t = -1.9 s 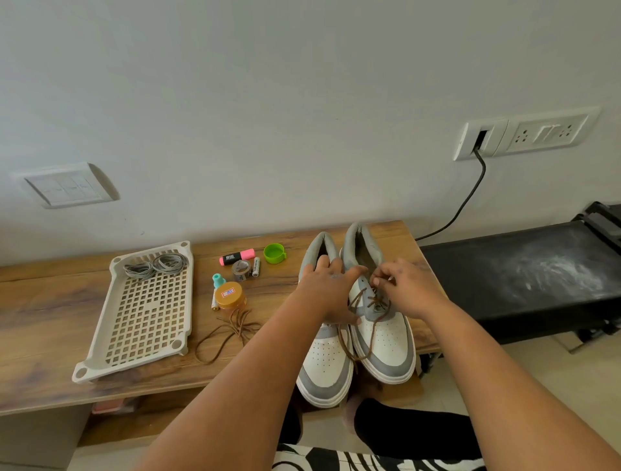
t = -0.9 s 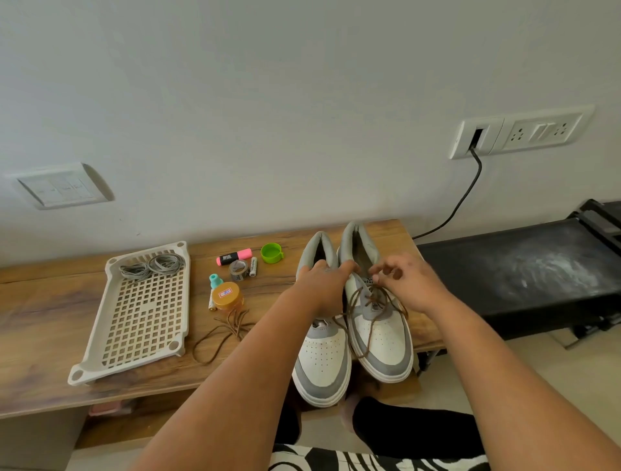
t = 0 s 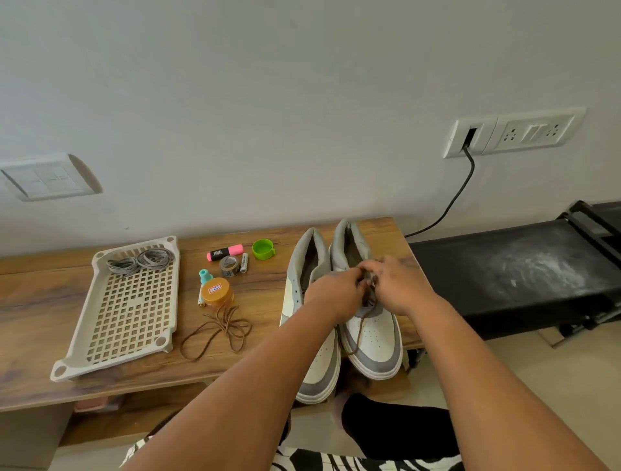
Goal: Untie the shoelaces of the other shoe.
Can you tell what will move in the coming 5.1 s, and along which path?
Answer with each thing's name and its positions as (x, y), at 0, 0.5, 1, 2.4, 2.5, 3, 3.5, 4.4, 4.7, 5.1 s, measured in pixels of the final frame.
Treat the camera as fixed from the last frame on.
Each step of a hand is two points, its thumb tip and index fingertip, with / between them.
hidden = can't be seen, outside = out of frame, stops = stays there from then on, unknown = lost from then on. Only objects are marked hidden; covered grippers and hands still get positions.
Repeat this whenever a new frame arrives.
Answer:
brown shoelace: (369, 289) (368, 291) (364, 288) (379, 293) (379, 292) (373, 296) (373, 294) (370, 298) (365, 303) (364, 305)
left hand: (368, 276)/(360, 274) (371, 265)/(363, 263) (314, 209)/(318, 220) (356, 292)/(358, 298) (360, 288)/(358, 297) (372, 289)/(371, 295) (364, 288)/(363, 293) (365, 292)/(361, 301) (373, 285)/(352, 308) (356, 306)/(350, 310)
right hand: (369, 276)/(353, 263) (389, 274)/(367, 259) (367, 277)/(358, 262) (391, 265)/(388, 269) (397, 244)/(407, 212) (385, 279)/(357, 250) (385, 279)/(358, 251) (386, 275)/(361, 251) stops

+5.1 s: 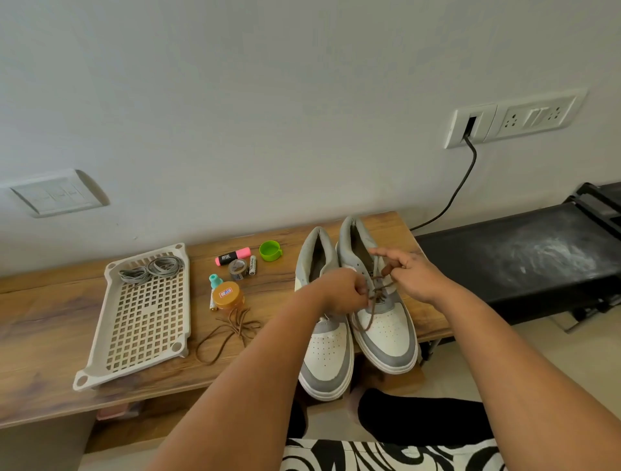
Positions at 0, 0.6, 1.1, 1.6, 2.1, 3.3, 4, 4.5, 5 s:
brown shoelace: (374, 300) (373, 301) (367, 307) (366, 312) (371, 303) (389, 309) (386, 301) stops
left hand: (365, 302)/(360, 306) (367, 290)/(363, 294) (356, 315)/(339, 316) (347, 306)/(338, 307) (353, 292)/(360, 273) (359, 261)/(363, 250) (365, 262)/(356, 259) stops
right hand: (392, 268)/(368, 247) (390, 270)/(367, 248) (390, 273)/(369, 246) (387, 265)/(376, 244) (370, 285)/(389, 294) (399, 305)/(405, 305) (396, 290)/(407, 287) (439, 305)/(441, 302) (394, 276)/(401, 284)

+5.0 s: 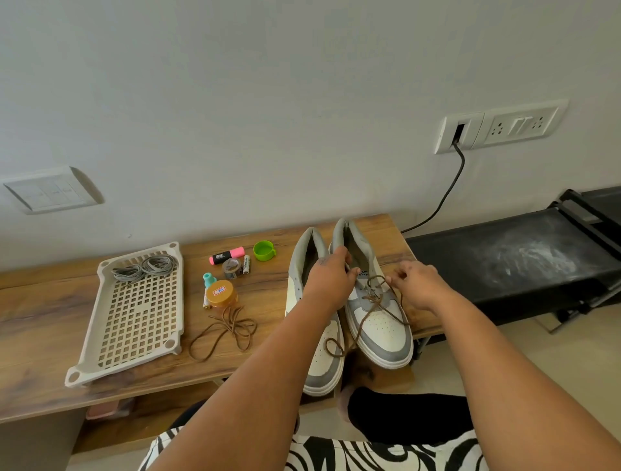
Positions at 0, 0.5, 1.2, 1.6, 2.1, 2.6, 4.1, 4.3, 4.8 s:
brown shoelace: (377, 301) (377, 301) (375, 303) (375, 301) (378, 297) (369, 304) (369, 310) (370, 308) (373, 301)
left hand: (357, 265)/(350, 260) (355, 263)/(350, 262) (359, 272)/(349, 259) (348, 281)/(361, 279) (353, 274)/(355, 276) (356, 274)/(355, 272) (361, 296)/(356, 268) (337, 294)/(352, 268) (313, 277)/(341, 241)
right hand: (384, 275)/(390, 283) (376, 287)/(381, 286) (377, 289)/(384, 293) (375, 280)/(366, 279) (414, 293)/(409, 278) (367, 286)/(362, 284) (376, 290)/(362, 289) (368, 294)/(361, 289) (395, 271)/(389, 274)

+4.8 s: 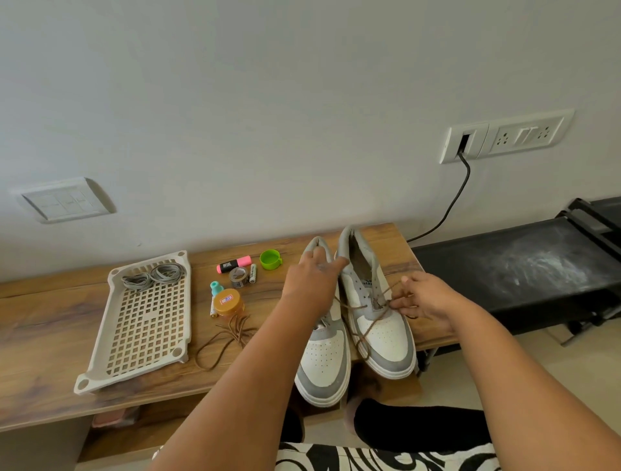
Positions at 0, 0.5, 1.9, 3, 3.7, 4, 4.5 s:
brown shoelace: (379, 311) (373, 315) (396, 309) (372, 318) (379, 309) (361, 319) (378, 343)
left hand: (319, 286)/(347, 250) (340, 301)/(360, 276) (372, 283)/(363, 277) (367, 305)/(354, 320) (363, 272)/(369, 280) (353, 260)/(353, 274) (381, 304)/(372, 307)
right hand: (402, 281)/(395, 283) (372, 301)/(364, 291) (421, 276)/(409, 254) (393, 285)/(373, 272) stops

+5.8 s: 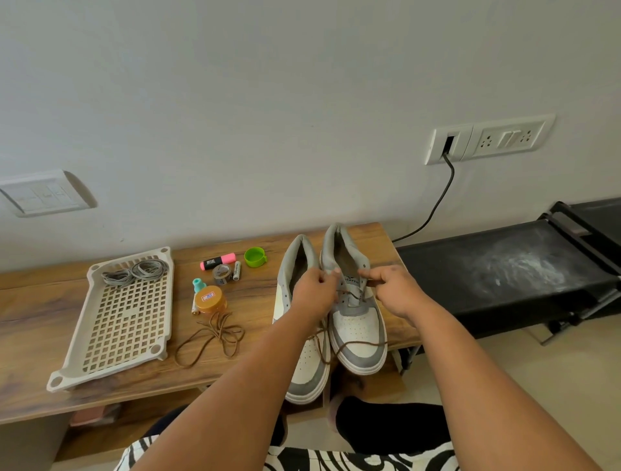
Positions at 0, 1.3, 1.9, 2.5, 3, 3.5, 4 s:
brown shoelace: (340, 316) (335, 324) (333, 316) (338, 288) (313, 262) (303, 269) (331, 287)
left hand: (337, 267)/(334, 283) (333, 265)/(342, 264) (340, 295)/(341, 261) (332, 278)/(340, 281) (311, 262)/(307, 231) (294, 257)/(283, 237) (321, 311)/(336, 267)
right hand: (378, 288)/(358, 270) (336, 292)/(336, 257) (336, 275)/(333, 287) (335, 259)/(336, 270) (314, 277)/(315, 285) (308, 274)/(307, 280) (335, 254)/(334, 264)

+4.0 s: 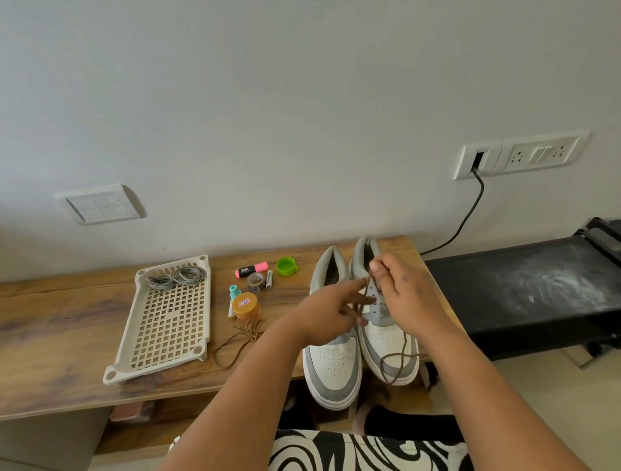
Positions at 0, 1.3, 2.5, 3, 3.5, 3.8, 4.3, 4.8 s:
brown shoelace: (367, 296) (334, 275) (332, 266) (334, 272) (351, 306) (349, 297) (319, 256) (348, 288)
left hand: (357, 320)/(371, 278) (334, 284)/(329, 235) (332, 284)/(341, 246) (334, 295)/(337, 250) (345, 334)/(367, 299) (343, 325)/(370, 283) (325, 275)/(312, 231) (346, 310)/(356, 264)
right hand: (372, 265)/(370, 275) (352, 281)/(350, 295) (348, 271)/(345, 278) (342, 287)/(342, 294) (355, 283)/(359, 291) (365, 266)/(360, 274) (337, 286)/(338, 292) (349, 281)/(357, 292)

